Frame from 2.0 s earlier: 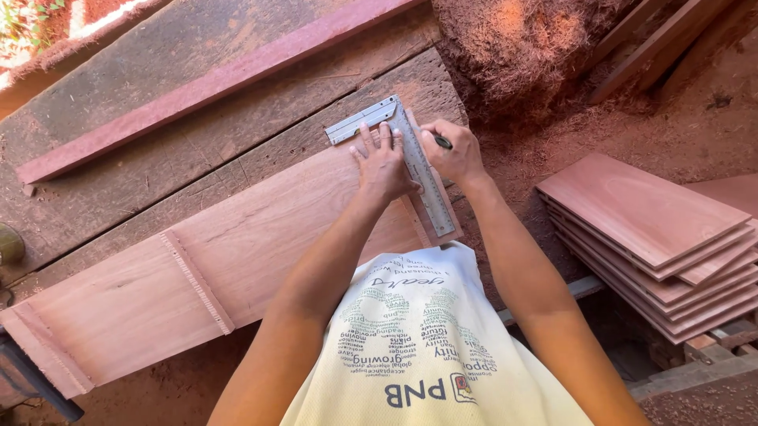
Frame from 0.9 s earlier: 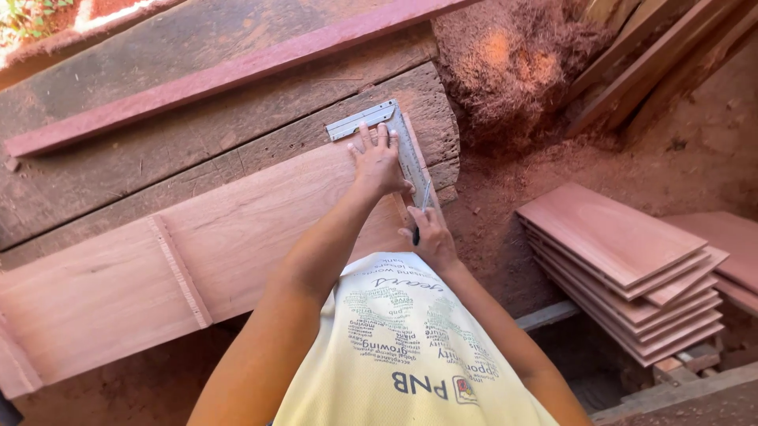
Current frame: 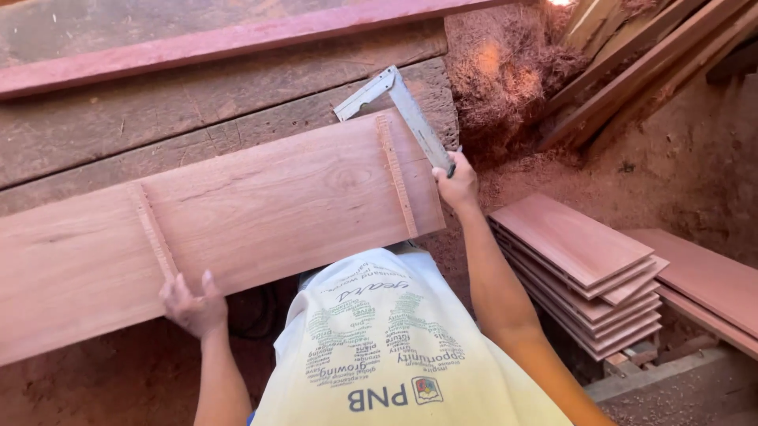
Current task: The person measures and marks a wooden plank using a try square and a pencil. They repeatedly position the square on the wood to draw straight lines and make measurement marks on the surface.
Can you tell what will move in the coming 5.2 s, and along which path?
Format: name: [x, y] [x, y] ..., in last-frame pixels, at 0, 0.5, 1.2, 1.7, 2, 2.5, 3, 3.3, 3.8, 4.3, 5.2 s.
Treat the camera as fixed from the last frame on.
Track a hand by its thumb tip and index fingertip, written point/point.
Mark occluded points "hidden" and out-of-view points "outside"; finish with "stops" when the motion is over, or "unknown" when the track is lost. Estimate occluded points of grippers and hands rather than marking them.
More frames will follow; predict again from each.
wide wooden plank with three cleats: [166, 237] [179, 228] [180, 231] [182, 232] [173, 233] [157, 274] [155, 304] [168, 268] [172, 212] [206, 168] [218, 212]
metal try square: [411, 112] [548, 143] [488, 165] [494, 159] [486, 149] [537, 114] [574, 135] [555, 125] [540, 159] [509, 273] [492, 240]
pen with black cap: [451, 169] [499, 211] [446, 242] [457, 228] [469, 233] [517, 212] [552, 209] [547, 161] [500, 237] [466, 324] [447, 300]
left hand: [210, 271]/[181, 271] [103, 313]/[119, 312] [117, 304]/[128, 300] [122, 309]/[128, 308] [95, 309]/[113, 300] [32, 355]/[54, 357] outside/[16, 390] [101, 312]/[41, 303] [65, 189]/[38, 188] [134, 113]/[101, 121] [96, 192]/[87, 186]
right hand: [435, 166]/[447, 149] [485, 193]/[485, 197] [446, 215]/[452, 218] [449, 207]/[453, 211] [458, 204]/[463, 209] [493, 198]/[500, 198] [535, 197]/[550, 194] [531, 151]/[545, 151] [494, 207]/[499, 213] [462, 304]/[467, 307] [458, 268]/[451, 275]

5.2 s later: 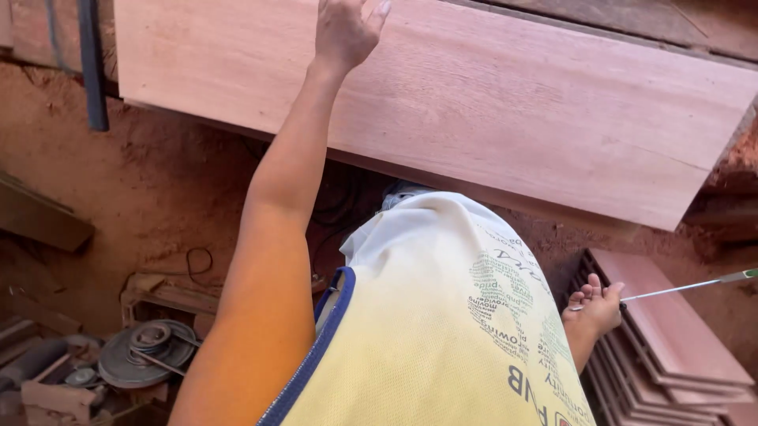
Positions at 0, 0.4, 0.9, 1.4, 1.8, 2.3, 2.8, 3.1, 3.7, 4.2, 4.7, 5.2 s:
wide wooden plank with three cleats: [409, 95] [406, 95] [414, 95] [361, 86] [349, 75] [455, 104] [455, 104] [455, 104] [455, 104] [455, 104] [455, 104] [438, 90]
metal try square: [693, 285] [701, 234] [716, 225] [753, 209] [715, 206] [696, 217] [675, 193] [616, 212] [627, 220] [635, 222] [679, 141] [693, 132]
pen with black cap: [586, 308] [600, 272] [660, 241] [635, 256] [655, 268] [734, 284] [629, 290] [577, 263] [596, 274] [671, 305] [656, 230] [685, 239]
left hand: [385, 6]/outside [322, 125]/[312, 111] [289, 121]/[284, 131] [269, 118]/[269, 120] [274, 124]/[268, 132] [642, 215]/[672, 166] [605, 244]/[636, 221] [556, 265]/[588, 249] [557, 263]/[591, 246] [598, 210]/[603, 195] [678, 92]/[697, 70] [686, 128]/[704, 66]
right hand: [627, 288]/[605, 289] [630, 240]/[617, 246] [671, 219]/[680, 230] [658, 229]/[668, 236] [630, 242]/[649, 254] [687, 272]/[699, 273] [636, 279]/[627, 267] [579, 253]/[574, 246] [594, 263]/[590, 257] [634, 291]/[649, 286] [616, 222]/[644, 210] [658, 223]/[670, 219]

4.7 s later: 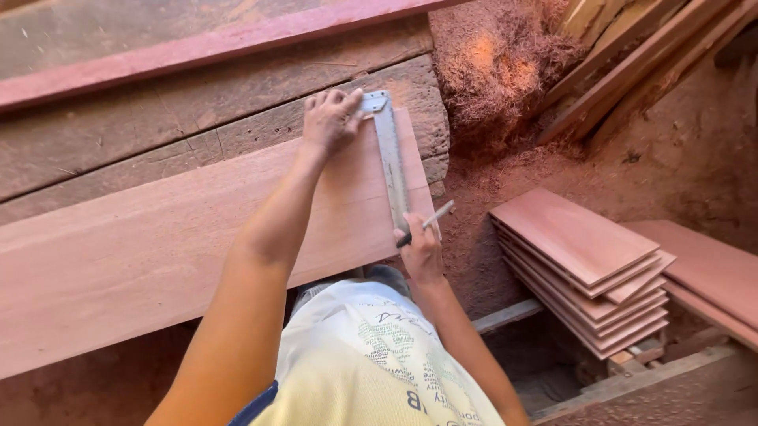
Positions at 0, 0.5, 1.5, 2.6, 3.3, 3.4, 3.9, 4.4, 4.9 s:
wide wooden plank with three cleats: [166, 246] [171, 222] [197, 228] stops
metal try square: [388, 148] [389, 138] [395, 127] [395, 125] [395, 128] stops
pen with black cap: [426, 222] [456, 212] [429, 147] [422, 127] [414, 127] [415, 126] [416, 124] [419, 125] [427, 148]
left hand: [362, 114]/[361, 92] [385, 137]/[360, 89] [393, 134]/[368, 92] [395, 135]/[369, 92] stops
right hand: [395, 234]/[405, 214] [433, 211]/[439, 202] [421, 153]/[431, 138] [417, 134]/[420, 118] [411, 129]/[410, 115] [412, 129]/[411, 114] [414, 127]/[411, 113] [417, 127]/[412, 114] [423, 145]/[421, 137]

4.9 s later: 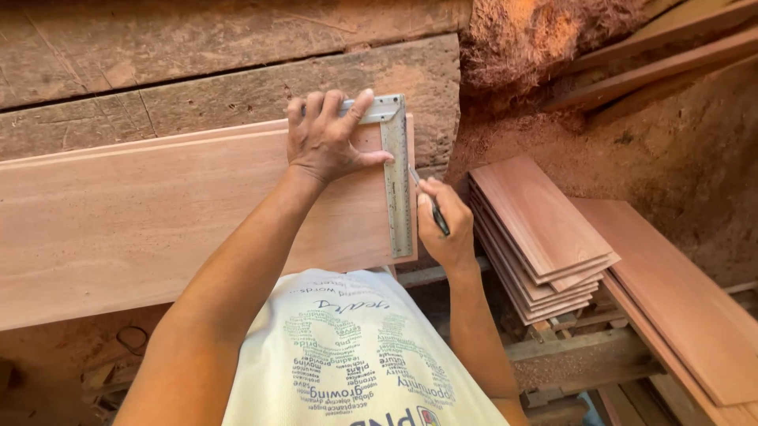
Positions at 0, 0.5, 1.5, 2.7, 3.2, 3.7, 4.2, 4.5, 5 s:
metal try square: [397, 160] [400, 162] [402, 174] [383, 240] [401, 228] stops
pen with black cap: [429, 202] [429, 280] [433, 340] [399, 278] [406, 260] [403, 262] [403, 260] [406, 262] [407, 266]
left hand: [389, 166]/[368, 95] [393, 161]/[369, 89] [395, 166]/[373, 87] [365, 308]/[384, 285] [371, 300]/[399, 243] [388, 305]/[396, 239] [408, 215]/[390, 164] stops
right hand: [425, 197]/[425, 186] [423, 275]/[425, 264] [426, 339]/[439, 328] [389, 272]/[390, 263] [397, 255]/[402, 246] [395, 254]/[399, 249] [394, 257]/[397, 251] [401, 256]/[401, 250] [402, 258]/[401, 253]

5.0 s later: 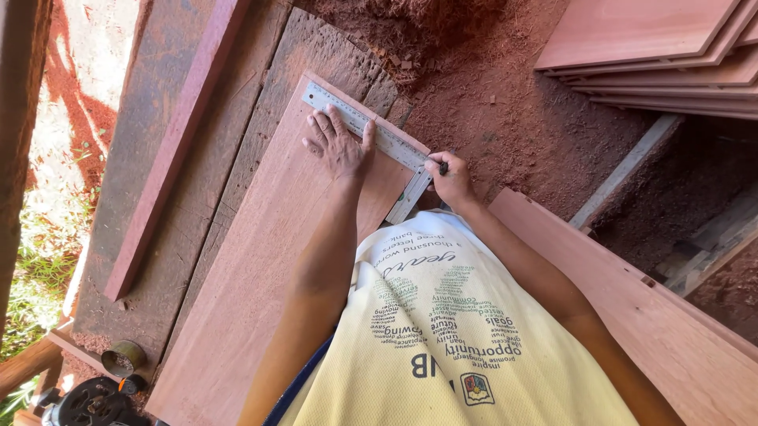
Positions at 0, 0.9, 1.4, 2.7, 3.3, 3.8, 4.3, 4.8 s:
left hand: [373, 122]/[326, 107] [373, 122]/[327, 105] [374, 123]/[328, 106] [392, 139]/[329, 107] [393, 151]/[326, 101] stops

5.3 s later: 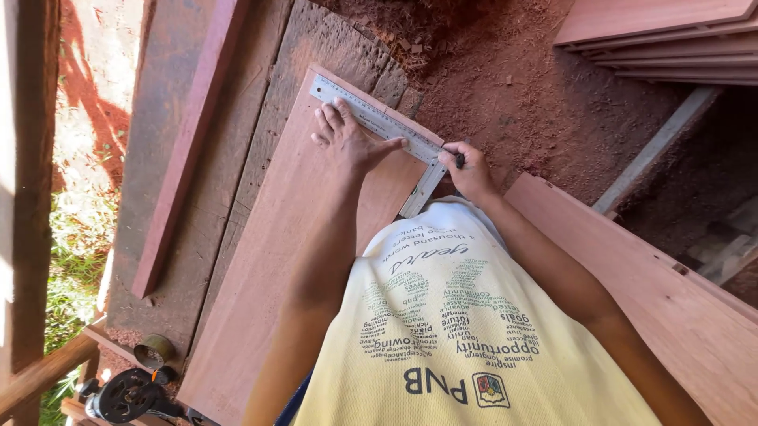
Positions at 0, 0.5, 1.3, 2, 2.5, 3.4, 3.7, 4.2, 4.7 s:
metal try square: [393, 128] [393, 128] [391, 129] [393, 130] [347, 222] [276, 363] [280, 365] outside [229, 392]
pen with black cap: [456, 156] [467, 145] [457, 142] [449, 153] [410, 229] [322, 245] [293, 290] [241, 372] hidden
left hand: [406, 146]/[334, 99] [406, 146]/[334, 99] [404, 146]/[332, 100] [407, 151]/[334, 103] [389, 244]/[364, 225] [295, 370]/[304, 363] [302, 371]/[310, 362] outside/[224, 423] outside
right hand: [440, 154]/[440, 150] [448, 136]/[445, 137] [439, 139]/[437, 137] [441, 160]/[444, 153] [394, 243]/[392, 237] [333, 259]/[314, 248] unknown

